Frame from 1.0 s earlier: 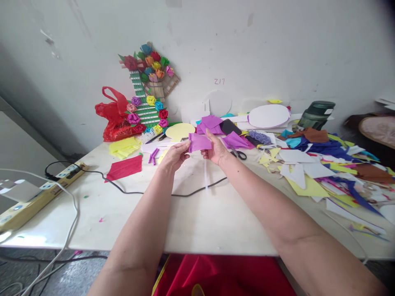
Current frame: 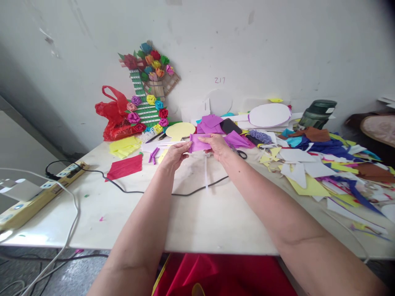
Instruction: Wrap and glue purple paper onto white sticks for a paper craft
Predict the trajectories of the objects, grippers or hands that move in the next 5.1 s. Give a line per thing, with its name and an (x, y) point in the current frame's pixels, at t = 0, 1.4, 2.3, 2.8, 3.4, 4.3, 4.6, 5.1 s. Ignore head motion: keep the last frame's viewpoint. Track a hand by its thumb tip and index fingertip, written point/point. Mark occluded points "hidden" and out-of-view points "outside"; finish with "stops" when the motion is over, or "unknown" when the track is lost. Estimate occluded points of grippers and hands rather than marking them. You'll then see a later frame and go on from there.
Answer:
left hand: (192, 144)/(192, 144) (194, 145)/(193, 147) (189, 142)/(190, 144) (188, 141)/(188, 142) (188, 140)/(189, 142) (189, 140)/(189, 143) (187, 138)/(187, 141) (184, 139)/(184, 141)
right hand: (197, 138)/(200, 139) (198, 140)/(200, 140) (195, 138)/(196, 140) (190, 151)/(190, 147) (191, 150)/(190, 148) (190, 149)/(191, 148) (190, 150)/(191, 147) (190, 146)/(191, 149)

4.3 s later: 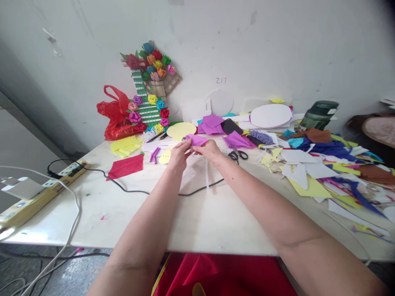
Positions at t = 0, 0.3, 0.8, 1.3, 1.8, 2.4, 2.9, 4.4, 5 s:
left hand: (191, 140)/(190, 142) (188, 138)/(188, 141) (185, 139)/(185, 140) (187, 139)/(185, 137) (191, 141)/(186, 137) (192, 141)/(187, 137) (188, 139)/(183, 136) (188, 140)/(185, 145) (192, 141)/(191, 144)

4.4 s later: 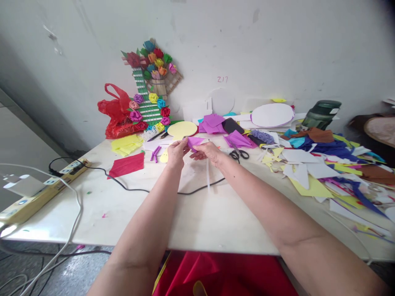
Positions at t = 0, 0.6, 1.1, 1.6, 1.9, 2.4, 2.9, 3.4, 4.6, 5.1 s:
purple paper piece: (194, 142) (198, 139) (195, 141) (190, 143) (190, 143) (190, 143) (189, 141) (184, 139) (166, 134) (179, 134)
black-handled scissors: (238, 153) (238, 153) (238, 153) (239, 154) (237, 154) (242, 148) (241, 146) (213, 148) (220, 141) (201, 147)
left hand: (189, 139)/(186, 144) (193, 140)/(192, 143) (189, 143)/(189, 144) (184, 143)/(184, 144) (185, 143)/(185, 144) (185, 143)/(185, 144) (183, 143)/(183, 143) (179, 142)/(179, 141) (161, 140)/(161, 140) (173, 140)/(172, 140)
right hand: (192, 147)/(192, 152) (193, 145)/(193, 147) (228, 143)/(229, 143) (238, 152)/(241, 150) (237, 154)/(238, 148) (241, 146)/(242, 142) (230, 145)/(237, 147) (210, 153)/(215, 154) (210, 143)/(218, 147) (197, 150)/(204, 153)

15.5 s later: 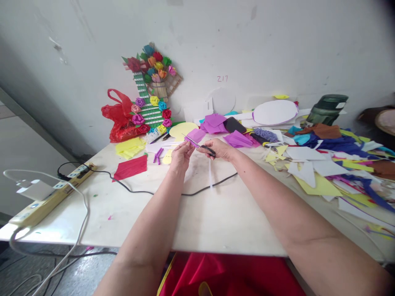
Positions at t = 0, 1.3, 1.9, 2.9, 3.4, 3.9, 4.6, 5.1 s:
purple paper piece: (194, 137) (194, 137) (195, 137) (192, 143) (191, 141) (191, 142) (191, 143) (192, 146)
right hand: (199, 152)/(204, 153) (197, 152)/(202, 153) (197, 149)/(205, 153) (196, 151)/(200, 153) (197, 148)/(204, 152) (196, 148)/(204, 152) (196, 148)/(201, 151) (199, 143)/(205, 149)

